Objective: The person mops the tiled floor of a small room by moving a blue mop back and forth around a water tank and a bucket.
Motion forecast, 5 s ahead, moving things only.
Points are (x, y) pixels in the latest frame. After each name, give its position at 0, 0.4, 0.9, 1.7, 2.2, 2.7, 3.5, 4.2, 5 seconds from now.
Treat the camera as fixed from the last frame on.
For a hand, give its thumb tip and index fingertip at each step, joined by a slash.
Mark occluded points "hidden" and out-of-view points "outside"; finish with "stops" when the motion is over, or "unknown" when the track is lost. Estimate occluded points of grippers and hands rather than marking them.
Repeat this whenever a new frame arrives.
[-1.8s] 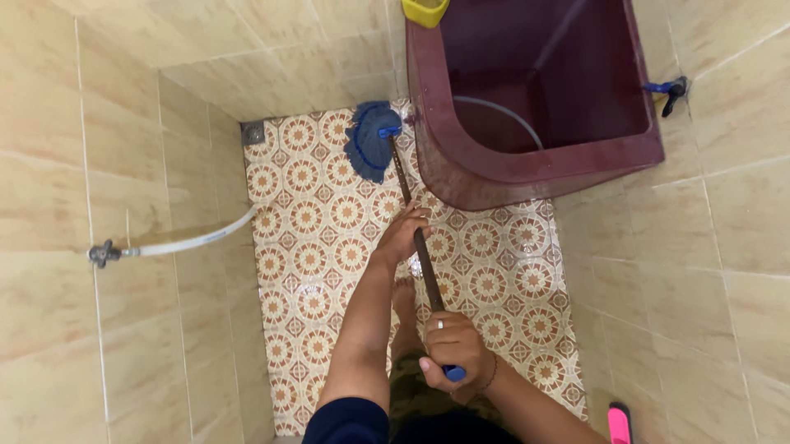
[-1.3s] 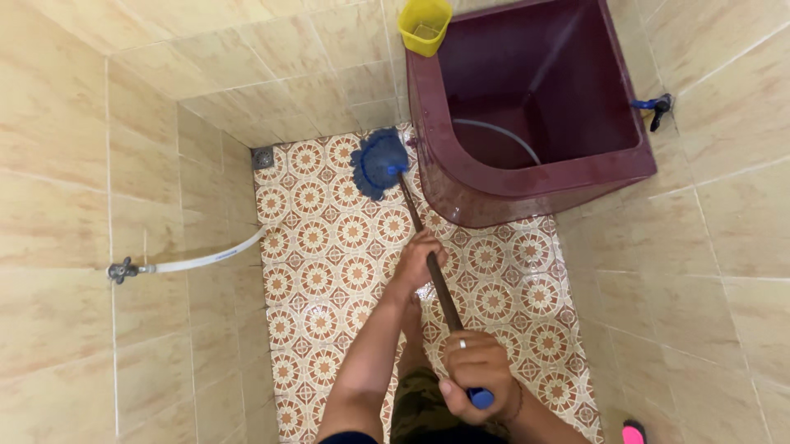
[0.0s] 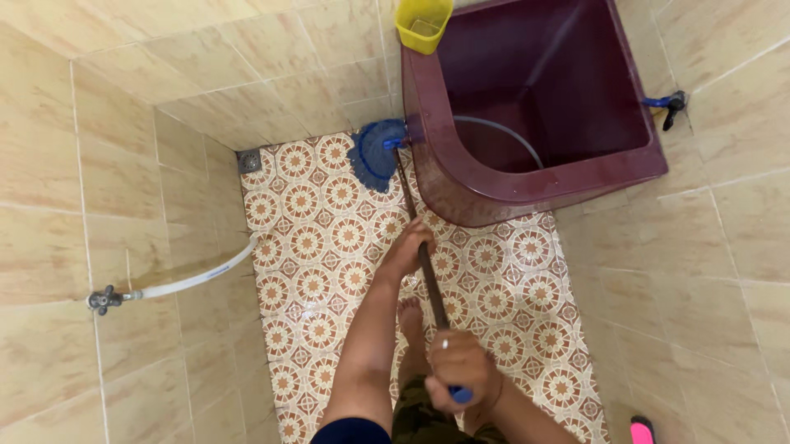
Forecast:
blue mop with brown handle: (425, 259) (455, 266) (530, 353) (354, 263) (326, 226) (416, 264) (398, 259) (349, 225) (631, 314)
left hand: (430, 247)/(430, 251) (457, 253)/(453, 260) (519, 316)/(513, 325) (363, 264)/(357, 249) (335, 235)/(328, 211) (432, 246)/(423, 258) (412, 253)/(404, 261) (360, 239)/(347, 208) (615, 299)/(600, 306)
right hand: (430, 373)/(455, 381) (487, 373)/(510, 390) outside (410, 329)/(426, 335) (358, 268)/(382, 276) (550, 362)/(549, 343) (487, 322)/(493, 328) (403, 266)/(414, 280) outside

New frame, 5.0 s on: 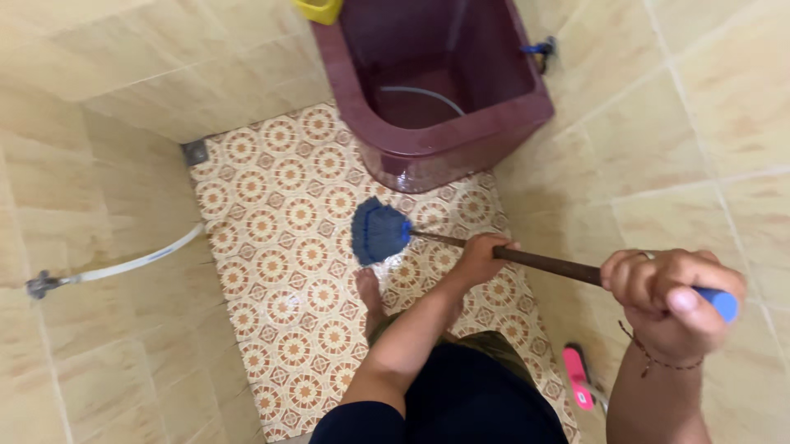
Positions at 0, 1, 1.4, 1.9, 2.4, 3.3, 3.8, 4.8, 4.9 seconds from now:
blue mop with brown handle: (509, 254) (509, 272) (377, 301) (354, 315) (506, 319) (577, 295) (424, 331) (456, 369) (492, 368)
left hand: (520, 248)/(510, 256) (508, 273)/(502, 269) (382, 298)/(378, 289) (371, 308)/(365, 297) (510, 308)/(507, 290) (563, 283)/(551, 283) (427, 315)/(421, 311) (457, 338)/(454, 339) (491, 337)/(488, 338)
right hand: (683, 292)/(672, 307) (703, 302)/(685, 321) (476, 291)/(475, 312) (435, 313)/(436, 333) (643, 420)/(631, 418) (746, 359)/(733, 365) (543, 363)/(545, 374) outside outside

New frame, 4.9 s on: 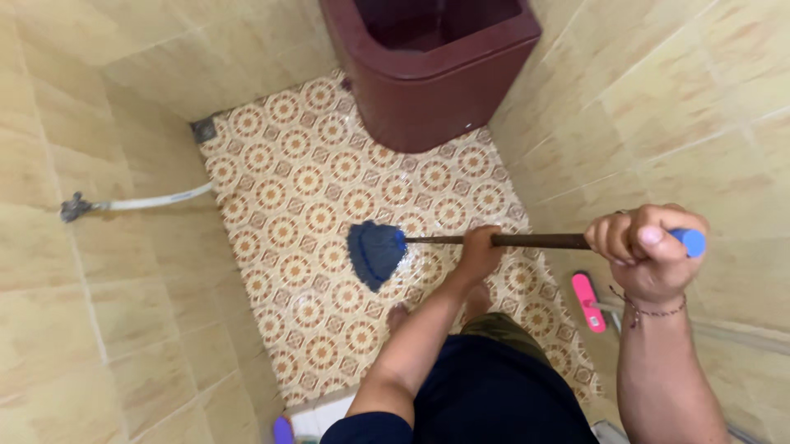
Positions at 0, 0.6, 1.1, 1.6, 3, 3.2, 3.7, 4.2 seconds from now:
blue mop with brown handle: (506, 239) (608, 204) (549, 228) (423, 279) (584, 202) (616, 185) (564, 171) (434, 193)
left hand: (502, 243)/(499, 244) (590, 219)/(583, 214) (542, 237)/(537, 240) (425, 279)/(420, 281) (569, 214)/(567, 212) (593, 204)/(586, 204) (551, 186)/(544, 187) (430, 205)/(426, 201)
right hand: (652, 230)/(648, 255) (729, 199)/(722, 221) (722, 209)/(714, 230) (529, 257)/(524, 269) (684, 219)/(692, 244) (766, 178)/(740, 202) (749, 115)/(736, 151) (531, 146)/(532, 172)

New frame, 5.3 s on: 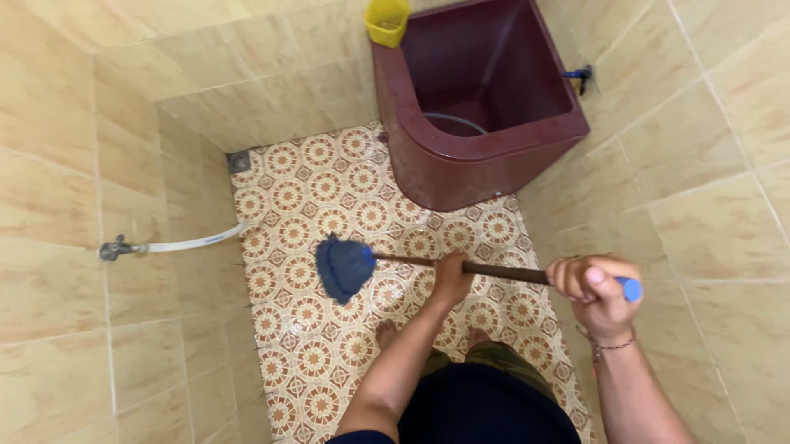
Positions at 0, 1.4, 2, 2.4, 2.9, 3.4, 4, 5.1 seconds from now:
blue mop with brown handle: (476, 268) (497, 255) (352, 282) (411, 238) (456, 167) (431, 164) (333, 187) (408, 99)
left hand: (473, 270)/(470, 264) (495, 261)/(489, 262) (358, 286)/(356, 286) (421, 246)/(423, 240) (464, 186)/(465, 184) (437, 183)/(433, 183) (346, 207)/(344, 205) (430, 131)/(428, 135)
right hand: (598, 271)/(591, 300) (653, 240)/(643, 265) (420, 283)/(426, 309) (486, 230)/(489, 260) (510, 135)/(529, 164) (521, 107)/(527, 135) (377, 144)/(378, 171) (424, 11)/(443, 50)

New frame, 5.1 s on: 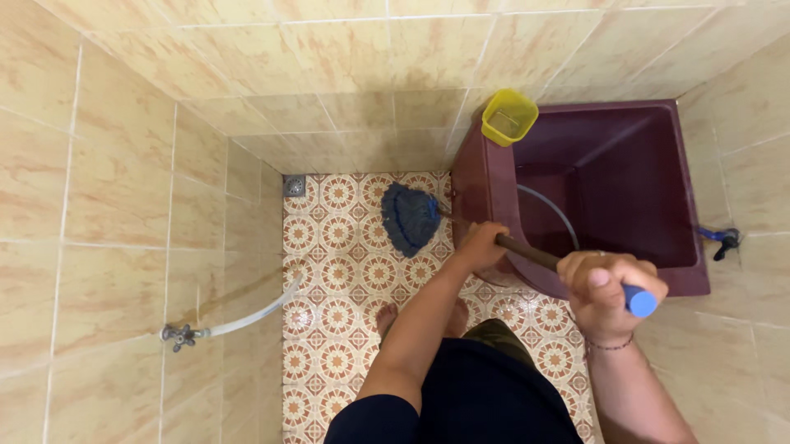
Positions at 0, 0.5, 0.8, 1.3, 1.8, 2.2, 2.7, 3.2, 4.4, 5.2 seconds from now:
blue mop with brown handle: (509, 243) (472, 211) (411, 206) (386, 203) (461, 211) (500, 227) (505, 241) (386, 270) (524, 360) (441, 359)
left hand: (509, 243)/(505, 245) (463, 222)/(464, 221) (411, 221)/(408, 219) (386, 221)/(385, 219) (458, 229)/(462, 223) (504, 230)/(492, 232) (495, 242)/(491, 241) (388, 266)/(381, 265) (521, 334)/(514, 334) (445, 335)/(439, 331)
right hand: (603, 269)/(599, 295) (597, 194)/(589, 228) (498, 195)/(493, 224) (465, 196)/(463, 225) (557, 214)/(552, 248) (566, 276)/(566, 299) (633, 278)/(621, 299) (460, 304)/(455, 327) outside outside

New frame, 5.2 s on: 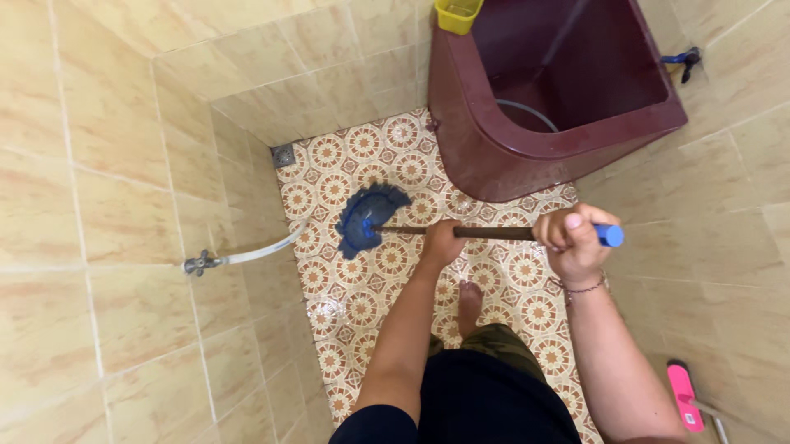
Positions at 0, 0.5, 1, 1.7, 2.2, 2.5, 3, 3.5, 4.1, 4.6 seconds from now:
blue mop with brown handle: (468, 232) (402, 284) (483, 284) (636, 274) (555, 291) (470, 319) (447, 340) (601, 320) (733, 304) (698, 303)
left hand: (469, 233)/(463, 234) (405, 280)/(400, 277) (474, 275)/(474, 272) (603, 274)/(603, 272) (542, 283)/(535, 282) (464, 310)/(460, 307) (441, 326)/(437, 327) (572, 302)/(568, 304) (682, 292)/(679, 291) (647, 293)/(651, 291)
right hand: (578, 218)/(578, 245) (483, 302)/(492, 321) (629, 321)/(622, 342) outside (739, 321)/(728, 341) (593, 335)/(592, 356) (561, 368)/(564, 393) outside outside outside

